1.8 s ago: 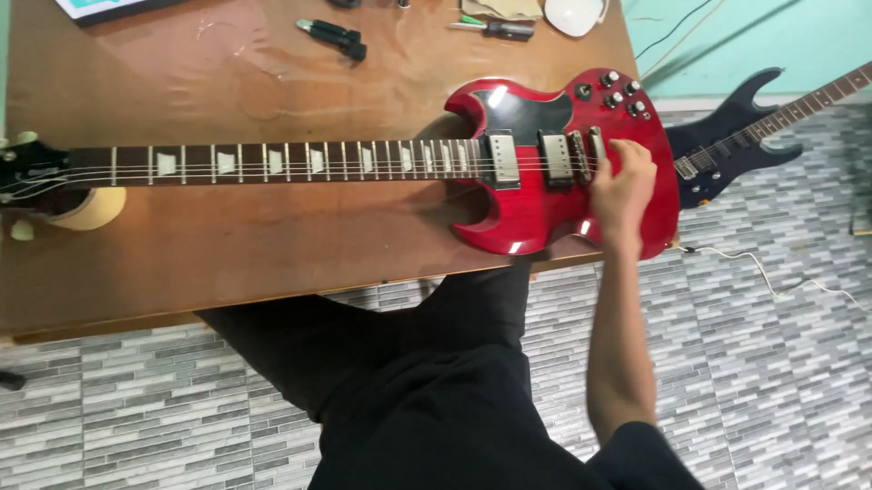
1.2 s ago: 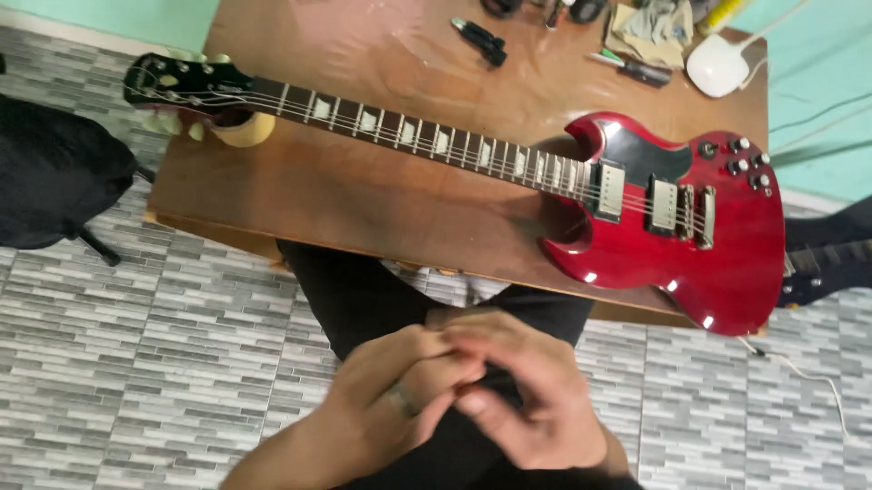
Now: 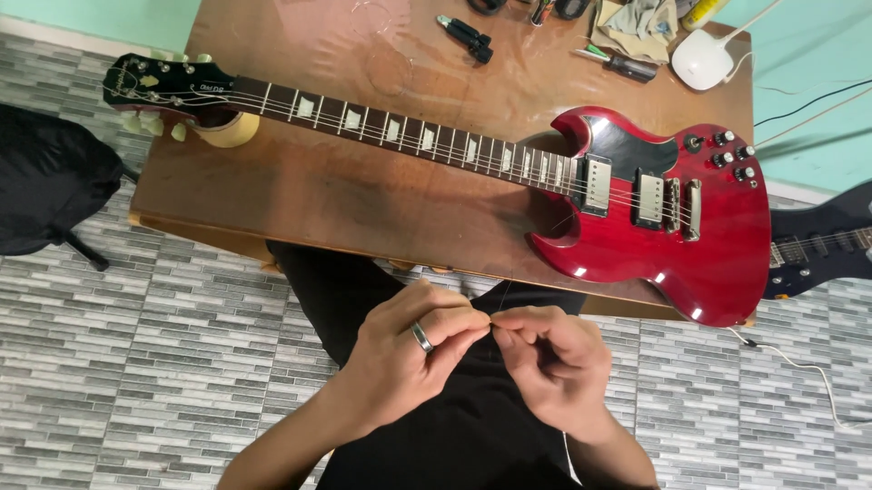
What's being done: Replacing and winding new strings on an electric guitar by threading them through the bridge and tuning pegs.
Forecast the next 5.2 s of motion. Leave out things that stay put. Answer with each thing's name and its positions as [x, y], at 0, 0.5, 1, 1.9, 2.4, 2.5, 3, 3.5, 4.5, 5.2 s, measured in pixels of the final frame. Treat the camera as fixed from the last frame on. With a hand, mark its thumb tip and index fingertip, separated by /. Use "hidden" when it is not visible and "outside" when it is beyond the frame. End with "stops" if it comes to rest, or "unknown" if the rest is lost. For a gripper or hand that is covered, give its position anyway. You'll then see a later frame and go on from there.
thin steel guitar string: [499, 306] [470, 333] [463, 339] [476, 318] [476, 294] [478, 298] [481, 301] [516, 308] [509, 318] [511, 319]
left hand: [482, 323]/[482, 321] [467, 349]/[457, 345] [458, 348]/[454, 347] [445, 325]/[450, 351] [459, 294]/[468, 302] [469, 300]/[476, 306] [474, 304]/[476, 306] [470, 330]/[470, 345] [481, 352]/[472, 358] [477, 350]/[471, 361]
right hand: [497, 331]/[497, 326] [482, 356]/[477, 338] [476, 346]/[472, 341] [486, 322]/[479, 328] [488, 301]/[482, 305] [490, 301]/[482, 302] [492, 311]/[487, 301] [493, 343]/[496, 336] [499, 355]/[498, 353] [503, 356]/[500, 355]

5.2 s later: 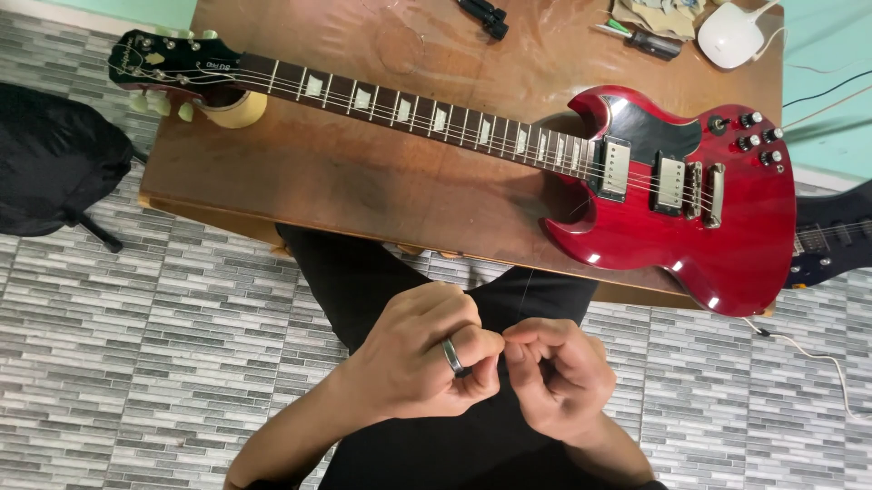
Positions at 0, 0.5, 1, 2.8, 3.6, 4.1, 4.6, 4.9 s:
thin steel guitar string: [522, 306] [519, 306] [517, 300] hidden hidden [418, 194] [524, 200] [580, 145]
left hand: [486, 338]/[480, 349] [482, 330]/[476, 346] [468, 339]/[448, 370] unknown
right hand: [512, 344]/[509, 342] [511, 343]/[508, 340] [499, 357]/[497, 347] [672, 177]/[679, 176] [721, 198]/[721, 183] [751, 218]/[748, 194] [801, 271]/[815, 264] [732, 200]/[729, 192]

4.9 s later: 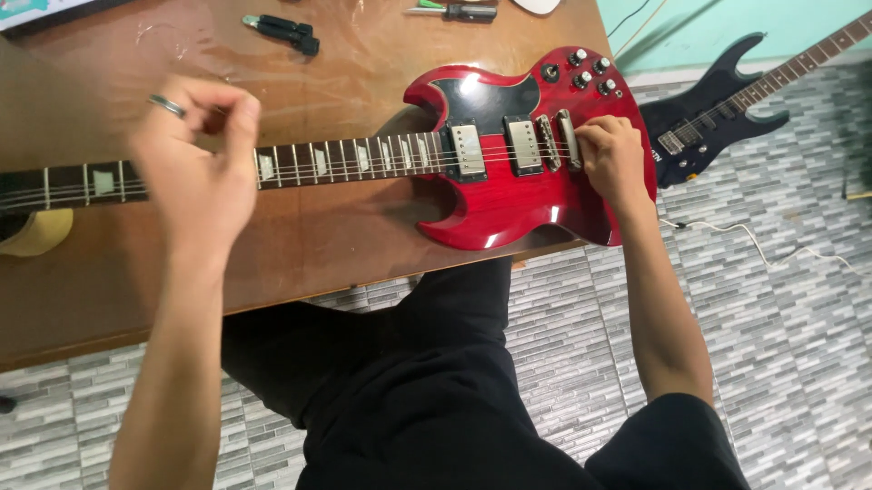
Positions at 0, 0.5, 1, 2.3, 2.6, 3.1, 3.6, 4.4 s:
thin steel guitar string: [409, 144] [499, 135] hidden hidden hidden [408, 306] [349, 325] [346, 344]
left hand: [253, 105]/[253, 110] [427, 132]/[431, 130] [450, 217]/[444, 199] [460, 229]/[456, 197] [372, 250]/[399, 233] [393, 321]/[387, 300] [344, 345]/[341, 342] [329, 352]/[326, 354]
right hand: [580, 139]/[575, 133] [583, 149]/[579, 134] [600, 158]/[602, 135] [494, 254]/[482, 249] [401, 306]/[391, 296] [417, 300]/[413, 295] [377, 339]/[357, 300] [355, 340]/[342, 331]

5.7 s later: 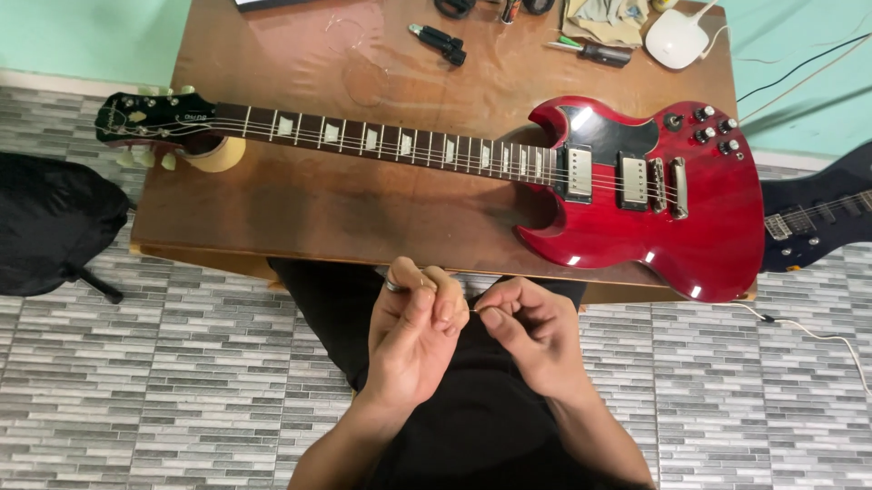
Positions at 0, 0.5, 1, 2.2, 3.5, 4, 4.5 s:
thin steel guitar string: [471, 310] [487, 328] [487, 333] [505, 306] [494, 320] [492, 327] [491, 319]
left hand: [425, 294]/[423, 300] [445, 325]/[440, 328] [441, 315]/[440, 320] [493, 308]/[494, 314] [470, 312]/[473, 327] [471, 321]/[470, 338] [471, 317]/[481, 324]
right hand: [487, 310]/[483, 314] [507, 336]/[495, 326] [498, 334]/[501, 342] [514, 310]/[512, 310] [501, 323]/[503, 327] [504, 334]/[502, 332] [499, 323]/[501, 322]

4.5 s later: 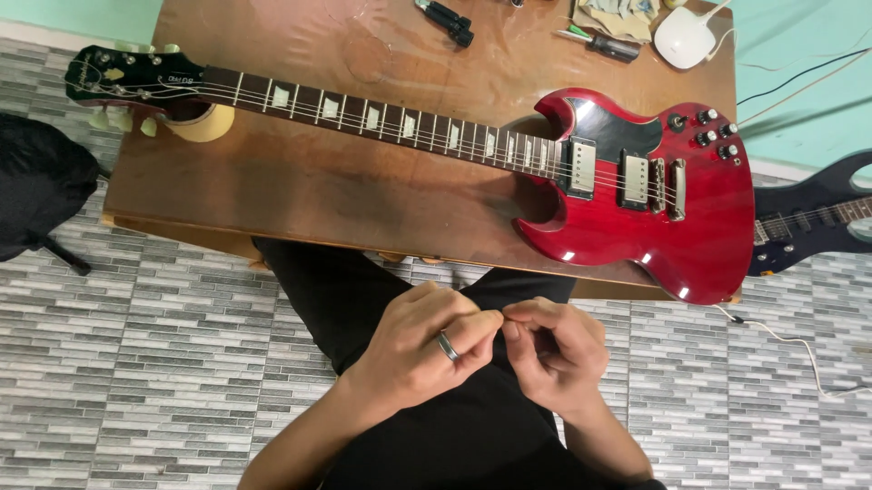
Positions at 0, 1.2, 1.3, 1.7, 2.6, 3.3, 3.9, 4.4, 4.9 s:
thin steel guitar string: [503, 316] [471, 323] [470, 329] [485, 343] [510, 333] [502, 338] [505, 343] [526, 339] [520, 325]
left hand: [482, 312]/[494, 320] [444, 330]/[444, 352] [444, 335]/[443, 359] [475, 349]/[456, 365] [495, 334]/[503, 330] [492, 338]/[492, 342] [502, 347]/[494, 353] [507, 339]/[516, 345] [500, 323]/[516, 325]
right hand: [509, 320]/[511, 319] [474, 325]/[476, 332] [475, 330]/[475, 335] [488, 346]/[482, 352] [520, 337]/[520, 337] [509, 340]/[516, 337] [509, 349]/[515, 347] [532, 345]/[529, 341] [527, 331]/[525, 339]

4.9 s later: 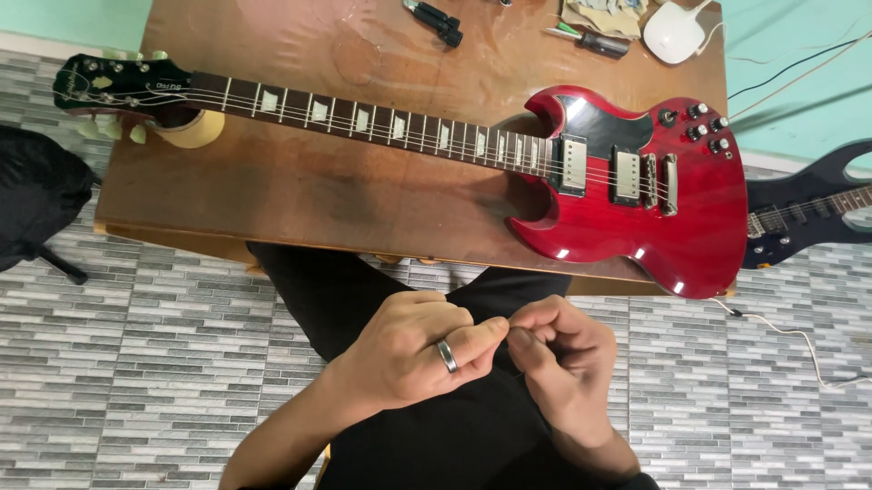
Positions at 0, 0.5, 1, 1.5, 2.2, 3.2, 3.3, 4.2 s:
thin steel guitar string: [510, 324] [502, 330] [495, 340] [497, 329] [511, 343] hidden hidden hidden
left hand: [490, 322]/[505, 324] [491, 338]/[498, 335] [488, 344]/[485, 345] [488, 327]/[490, 327] [506, 348]/[500, 357] [475, 336]/[484, 323] [466, 327]/[471, 322] [460, 331]/[459, 330]
right hand: [517, 330]/[516, 338] [509, 338]/[510, 344] [505, 348]/[505, 344] [505, 335]/[501, 338] [515, 351]/[524, 341] [521, 342]/[519, 347] [522, 341]/[518, 343] [517, 347]/[512, 340]

